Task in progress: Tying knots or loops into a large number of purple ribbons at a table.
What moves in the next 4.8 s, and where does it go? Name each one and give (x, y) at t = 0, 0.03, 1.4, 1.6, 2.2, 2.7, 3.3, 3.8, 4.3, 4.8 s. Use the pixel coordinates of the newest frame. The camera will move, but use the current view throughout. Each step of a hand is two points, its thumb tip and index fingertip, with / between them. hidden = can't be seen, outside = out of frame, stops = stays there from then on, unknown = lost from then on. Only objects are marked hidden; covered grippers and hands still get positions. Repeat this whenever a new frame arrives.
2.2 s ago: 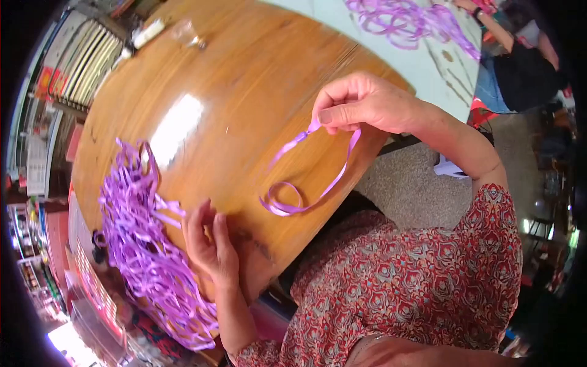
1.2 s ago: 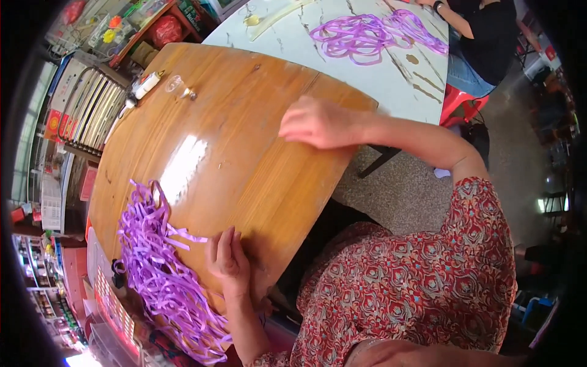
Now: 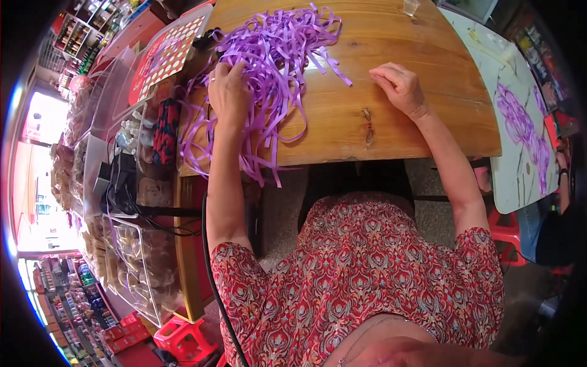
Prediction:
purple satin ribbon: hidden hidden (303, 28) (377, 24) (435, 54) (402, 60) (396, 62) (397, 62) (392, 59) (393, 55)
left hand: (242, 76)/(243, 68) (241, 76)/(243, 68) (287, 7)/(290, 1) (363, 17)/(368, 6) (391, 35)/(394, 26) (311, 41)/(309, 36) (437, 95)/(439, 93) (419, 95)/(417, 93) (422, 101)/(418, 100) (423, 94)/(424, 87)
right hand: (375, 76)/(376, 73) (376, 76)/(376, 73) (381, 74)/(380, 71) (401, 56)/(397, 44) (467, 65)/(443, 50) (488, 99)/(483, 91) (447, 98)/(446, 86) (448, 108)/(449, 94) (432, 112)/(433, 104) (446, 110)/(436, 98)

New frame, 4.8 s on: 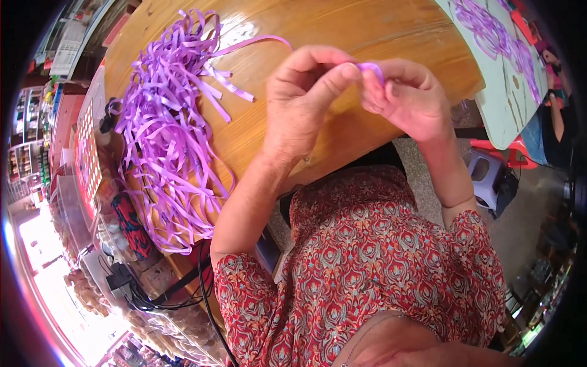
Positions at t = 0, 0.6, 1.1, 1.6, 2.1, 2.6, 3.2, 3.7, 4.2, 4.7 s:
purple satin ribbon: (277, 39) (286, 39) (287, 40) (290, 43) (287, 40) (294, 35) (290, 36) (293, 36) (299, 37) (292, 40)
left hand: (351, 73)/(348, 61) (344, 72)/(341, 59) (339, 68)/(337, 63) (334, 62)/(335, 62) (334, 71)/(335, 69) (333, 61)/(332, 59) (325, 60)/(327, 55) (325, 62)/(328, 57) (330, 65)/(334, 60) (341, 74)/(337, 60)
right hand: (395, 84)/(373, 73) (361, 76)/(347, 61) (357, 67)/(352, 54) (365, 63)/(361, 50) (356, 62)/(350, 49) (351, 58)/(348, 52) (353, 54)/(345, 46) (359, 62)/(356, 56) (363, 65)/(368, 63) (353, 61)/(347, 53)

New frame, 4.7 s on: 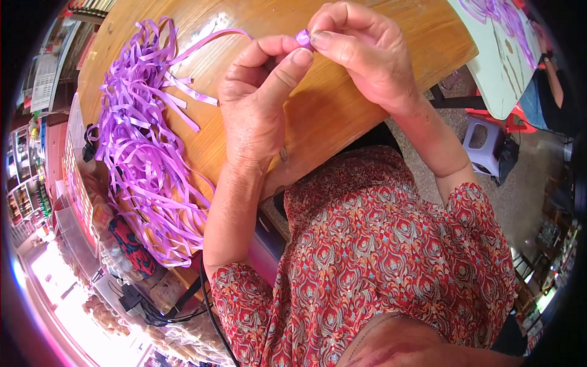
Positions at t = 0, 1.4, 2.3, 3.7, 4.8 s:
left hand: (304, 58)/(296, 43) (294, 51)/(290, 46) (295, 50)/(286, 37) (302, 50)/(297, 45) (286, 52)/(291, 46)
right hand: (317, 41)/(309, 32) (349, 67)/(343, 59) (316, 35)/(295, 14) (326, 45)/(312, 21) (316, 46)/(314, 27)

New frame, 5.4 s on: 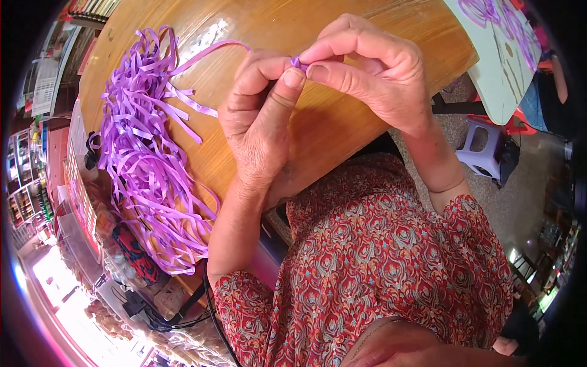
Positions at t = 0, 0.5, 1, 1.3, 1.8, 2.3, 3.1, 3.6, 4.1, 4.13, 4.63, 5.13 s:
purple satin ribbon: (236, 42) (238, 45) (238, 51) (242, 49) (241, 51) (243, 50) (245, 50) (244, 51) (254, 48) (255, 48) (248, 43) (229, 62)
left hand: (297, 74)/(297, 70) (320, 82)/(313, 68) (317, 78)/(311, 64) (311, 74)/(308, 63) (306, 75)/(305, 65) (309, 75)/(308, 66) (313, 78)/(310, 69) (310, 78)/(305, 69) (312, 78)/(308, 68) (313, 78)/(309, 69) (312, 73)/(311, 65) (276, 76)/(283, 63)
right hand: (317, 71)/(310, 59) (330, 63)/(325, 55) (340, 59)/(332, 53) (352, 53)/(340, 42) (337, 74)/(333, 46) (342, 64)/(340, 58) (349, 58)/(350, 54) (349, 53)/(349, 47) (357, 69)/(349, 42) (357, 69)/(352, 44) (357, 57)/(353, 48) (287, 115)/(265, 72)

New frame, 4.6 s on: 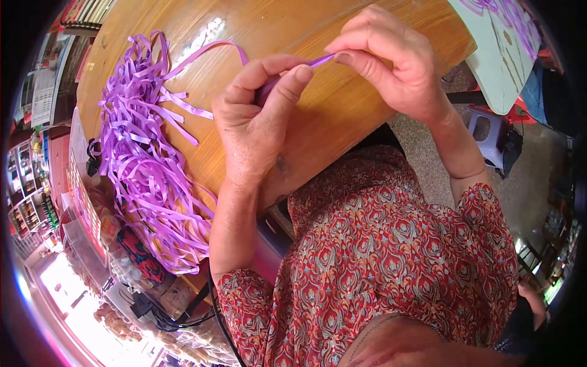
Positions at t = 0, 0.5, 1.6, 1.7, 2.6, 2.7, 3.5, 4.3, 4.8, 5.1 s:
purple satin ribbon: (235, 46) (217, 67) (258, 90) (280, 86) (214, 112) (214, 113) (205, 117) (202, 117) (194, 117) (193, 115)
left hand: (302, 71)/(300, 64) (260, 80)/(267, 66) (125, 115)/(84, 126) (224, 68)/(179, 39) (288, 88)/(279, 53) (290, 86)/(285, 57) (288, 77)/(291, 77) (291, 84)/(289, 80) (271, 75)/(266, 64) (259, 67)/(256, 60)
right hand: (347, 53)/(342, 44) (280, 115)/(255, 73) (388, 48)/(361, 28) (379, 52)/(350, 26) (316, 87)/(309, 72) (319, 86)/(312, 70) (353, 52)/(342, 39) (326, 79)/(320, 68) (333, 72)/(303, 62) (312, 56)/(285, 39)

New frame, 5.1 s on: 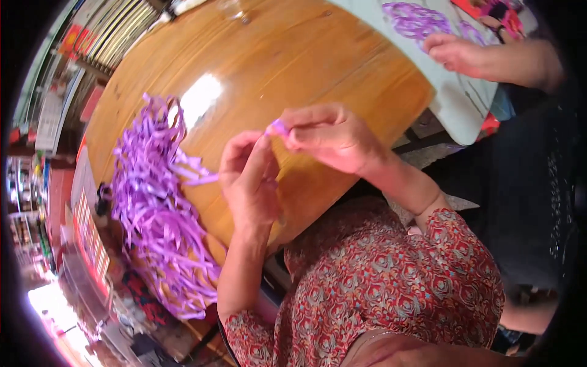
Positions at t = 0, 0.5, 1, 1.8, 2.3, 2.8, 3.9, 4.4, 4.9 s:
purple satin ribbon: (213, 178) (212, 178) (211, 182) (212, 186) (207, 185) (204, 185) (201, 187) (206, 184) (207, 183)
left hand: (261, 142)/(257, 137) (263, 145)/(258, 134) (264, 149)/(261, 144) (268, 160)/(269, 157) (258, 142)/(258, 139) (258, 146)/(254, 143) (248, 155)/(247, 148) (256, 146)/(257, 139) (259, 148)/(259, 144)
right hand: (298, 135)/(279, 123) (282, 138)/(262, 132) (277, 146)/(266, 133) (288, 167)/(271, 160) (276, 140)/(269, 128) (265, 134)/(262, 133) (265, 146)/(258, 139) (276, 132)/(270, 129) (283, 119)/(271, 110)

